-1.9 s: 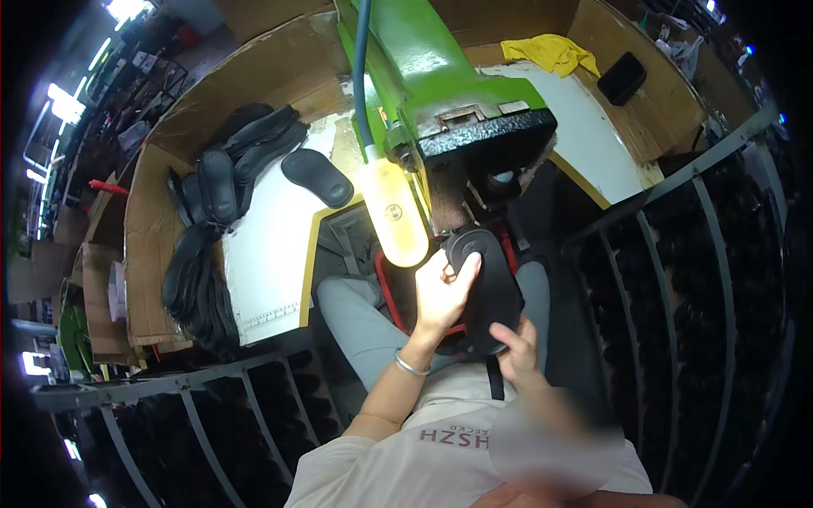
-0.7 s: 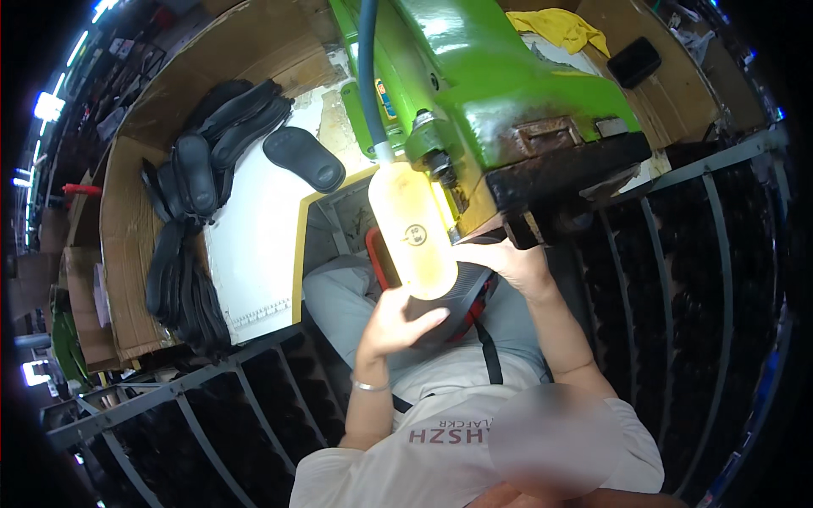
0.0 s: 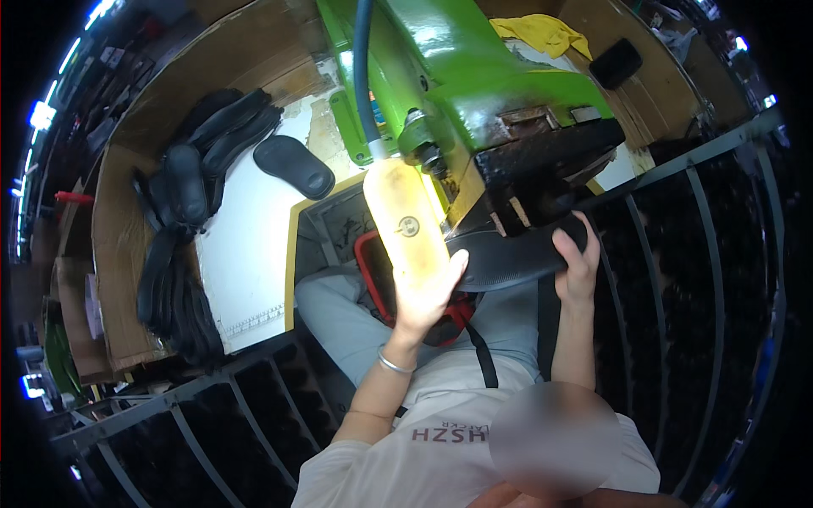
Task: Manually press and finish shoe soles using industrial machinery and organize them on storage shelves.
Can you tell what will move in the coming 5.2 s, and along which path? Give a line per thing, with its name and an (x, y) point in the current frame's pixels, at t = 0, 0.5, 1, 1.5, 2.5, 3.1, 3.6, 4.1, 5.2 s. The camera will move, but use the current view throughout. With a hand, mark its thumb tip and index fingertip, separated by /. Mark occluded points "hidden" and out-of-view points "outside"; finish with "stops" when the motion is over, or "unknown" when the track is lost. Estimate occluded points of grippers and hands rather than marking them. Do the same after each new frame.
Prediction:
black shoe sole: (511, 257) (429, 287) (471, 282) (506, 252) (440, 265) (565, 94) (547, 82) hidden hidden
black shoe sole: (293, 166) (293, 166) (293, 166) (293, 166) (293, 166) (407, 111) (491, 85) hidden hidden
black shoe sole: (185, 184) (185, 184) (185, 184) (185, 184) (185, 184) (185, 184) (185, 184) (185, 184) (478, 300)
left hand: (460, 261)/(450, 244) (383, 298)/(369, 292) (470, 269)/(462, 252) (452, 271)/(436, 253) (413, 305)/(395, 298) (351, 217)/(323, 198) (498, 128)/(485, 102) (243, 168)/(210, 161) (477, 294)/(473, 277)
right hand: (558, 236)/(560, 219) (464, 251)/(468, 225) (464, 317)/(462, 296) (552, 248)/(554, 240) (456, 264)/(473, 232) (522, 105)/(534, 95) (517, 111)/(519, 95) (524, 97)/(531, 83) (492, 333)/(487, 293)

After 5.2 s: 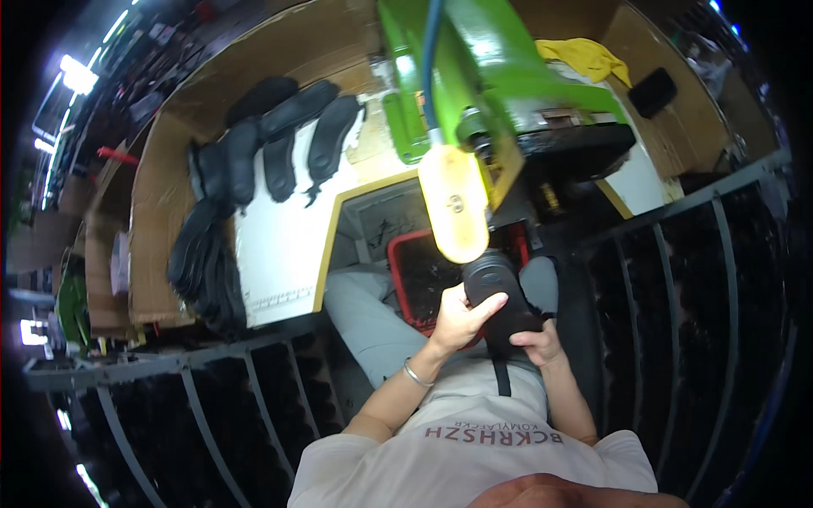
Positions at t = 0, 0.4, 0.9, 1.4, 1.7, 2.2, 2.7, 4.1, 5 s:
black shoe sole: (502, 302) (511, 292) (512, 254) (450, 284) (502, 252) (466, 292) (523, 280) (529, 262) (517, 264)
left hand: (502, 296)/(499, 280) (508, 264)/(508, 252) (474, 260)/(468, 239) (419, 298)/(411, 283) (465, 262)/(458, 240) (428, 317)/(425, 300) (485, 260)/(482, 257) (492, 266)/(473, 244) (461, 265)/(453, 251)
right hand: (511, 339)/(511, 301) (516, 333)/(516, 300) (570, 222)/(573, 204) (508, 247)/(513, 221) (562, 220)/(567, 202) (495, 252)/(499, 214) (544, 316)/(545, 300) (579, 269)/(577, 260) (574, 246)/(574, 235)

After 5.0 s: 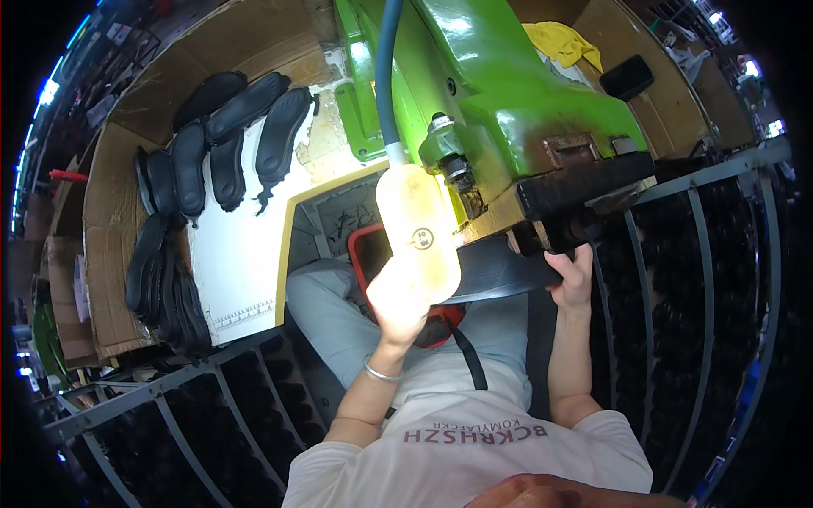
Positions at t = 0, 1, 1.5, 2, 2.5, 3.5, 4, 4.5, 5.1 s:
black shoe sole: (489, 271) (514, 262) (528, 89) stops
black shoe sole: (282, 136) (282, 136) (276, 130) (334, 248) (468, 307) (501, 266) (448, 296) (493, 293) (433, 275)
left hand: (428, 270)/(418, 256) (385, 265)/(369, 247) (297, 168)/(284, 159) (336, 280)/(304, 274) (451, 291)/(438, 263) (455, 267)/(447, 256) (418, 319)/(413, 300) (454, 278)/(448, 262) (387, 274)/(378, 255)
right hand: (549, 247)/(548, 233) (554, 217)/(555, 212) (491, 146)/(512, 140) (456, 251)/(429, 248) (480, 328)/(480, 304) (549, 247)/(561, 224) (467, 261)/(472, 224) (523, 327)/(524, 308) (502, 238)/(506, 206)

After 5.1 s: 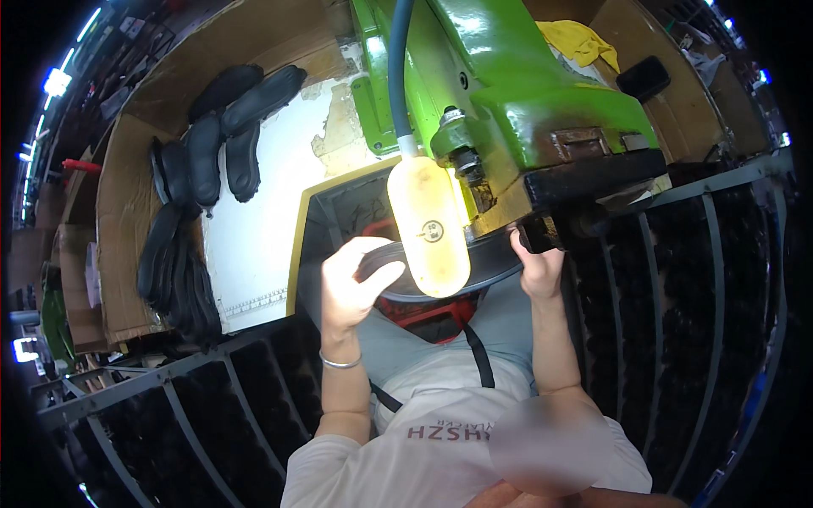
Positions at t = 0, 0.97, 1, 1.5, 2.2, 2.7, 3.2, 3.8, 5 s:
black shoe sole: (445, 268) (589, 91) (578, 97) (559, 72) stops
black shoe sole: (243, 163) (250, 149) (252, 148) (453, 307) (488, 288) (515, 262) (516, 253) (468, 277) (512, 264)
left hand: (400, 267)/(391, 248) (261, 173)/(232, 176) (263, 172)/(234, 176) (430, 310)/(406, 261) (477, 270)/(464, 270) (468, 269)/(456, 254) (489, 267)/(476, 248) (414, 300)/(403, 282) (460, 262)/(453, 252)
right hand: (515, 234)/(520, 202) (575, 126)/(591, 119) (557, 124)/(574, 118) (486, 295)/(473, 277) (474, 334)/(478, 298) (561, 252)/(574, 228) (562, 243)/(575, 221) (512, 258)/(516, 223) (569, 227)/(572, 210)

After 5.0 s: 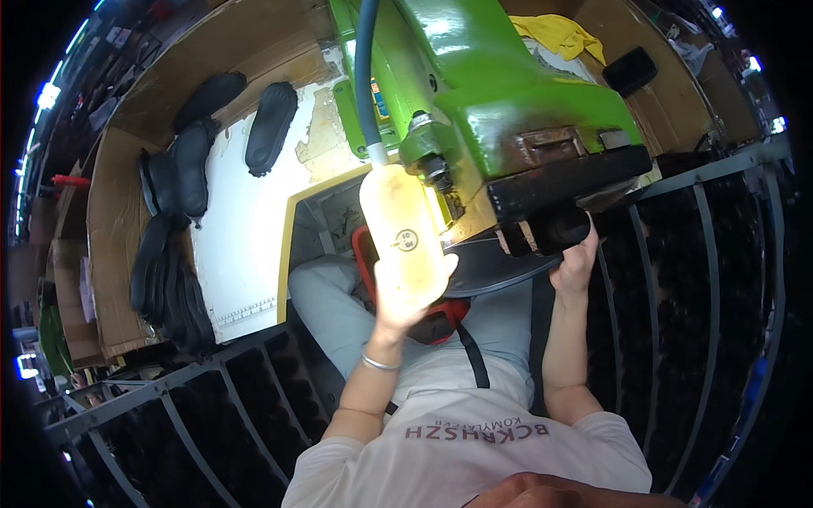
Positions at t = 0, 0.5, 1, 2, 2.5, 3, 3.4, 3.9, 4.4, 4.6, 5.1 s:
black shoe sole: (495, 265) (434, 293) (478, 291) (429, 303) (541, 136) (519, 83) (519, 71) hidden hidden hidden hidden
black shoe sole: (271, 127) (271, 127) (271, 127) (271, 127) (271, 127) (285, 139) (352, 281) (474, 301) (510, 271) (501, 259) (416, 282)
left hand: (444, 265)/(436, 256) (391, 311)/(381, 296) (467, 272)/(460, 256) (408, 330)/(394, 321) (309, 185)/(298, 173) (286, 169)/(262, 163) (333, 309)/(283, 269) (469, 282)/(462, 270) (458, 265)/(451, 258) (452, 266)/(443, 251) (382, 300)/(368, 280)
right hand: (553, 225)/(556, 206) (448, 255)/(457, 225) (483, 331)/(482, 305) (442, 251)/(450, 220) (539, 186)/(533, 171) (527, 91)/(540, 96) (485, 128)/(484, 106) (473, 338)/(469, 310) (551, 277)/(559, 249) (558, 223)/(565, 196) (483, 251)/(490, 202)

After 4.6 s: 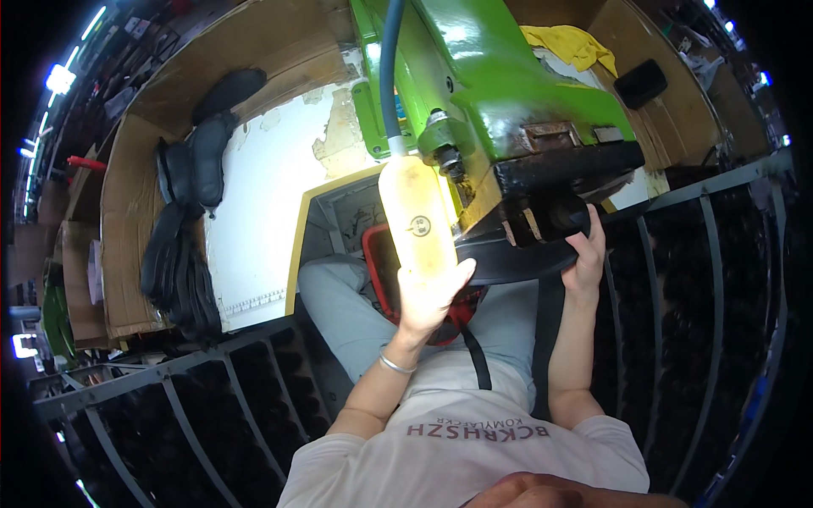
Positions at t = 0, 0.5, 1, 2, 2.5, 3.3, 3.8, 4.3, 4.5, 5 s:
black shoe sole: (511, 259) (426, 275) (472, 258) (429, 273) (457, 288) (496, 290) (468, 268) (457, 289) (504, 292) (540, 116)
left hand: (462, 266)/(455, 251) (393, 295)/(380, 275) (426, 269)/(418, 247) (372, 286)/(362, 265) (452, 295)/(445, 273) (462, 259)/(457, 258) (411, 275)/(397, 255) (446, 317)/(439, 298) (357, 293)/(322, 268) (184, 275)/(150, 269)
right hand: (567, 230)/(575, 203) (494, 253)/(502, 205) (536, 222)/(543, 189) (494, 249)/(500, 213) (472, 249)/(480, 221) (505, 335)/(506, 309) (529, 240)/(531, 222) (452, 256)/(474, 201) (557, 245)/(566, 222) (559, 161)/(562, 150)

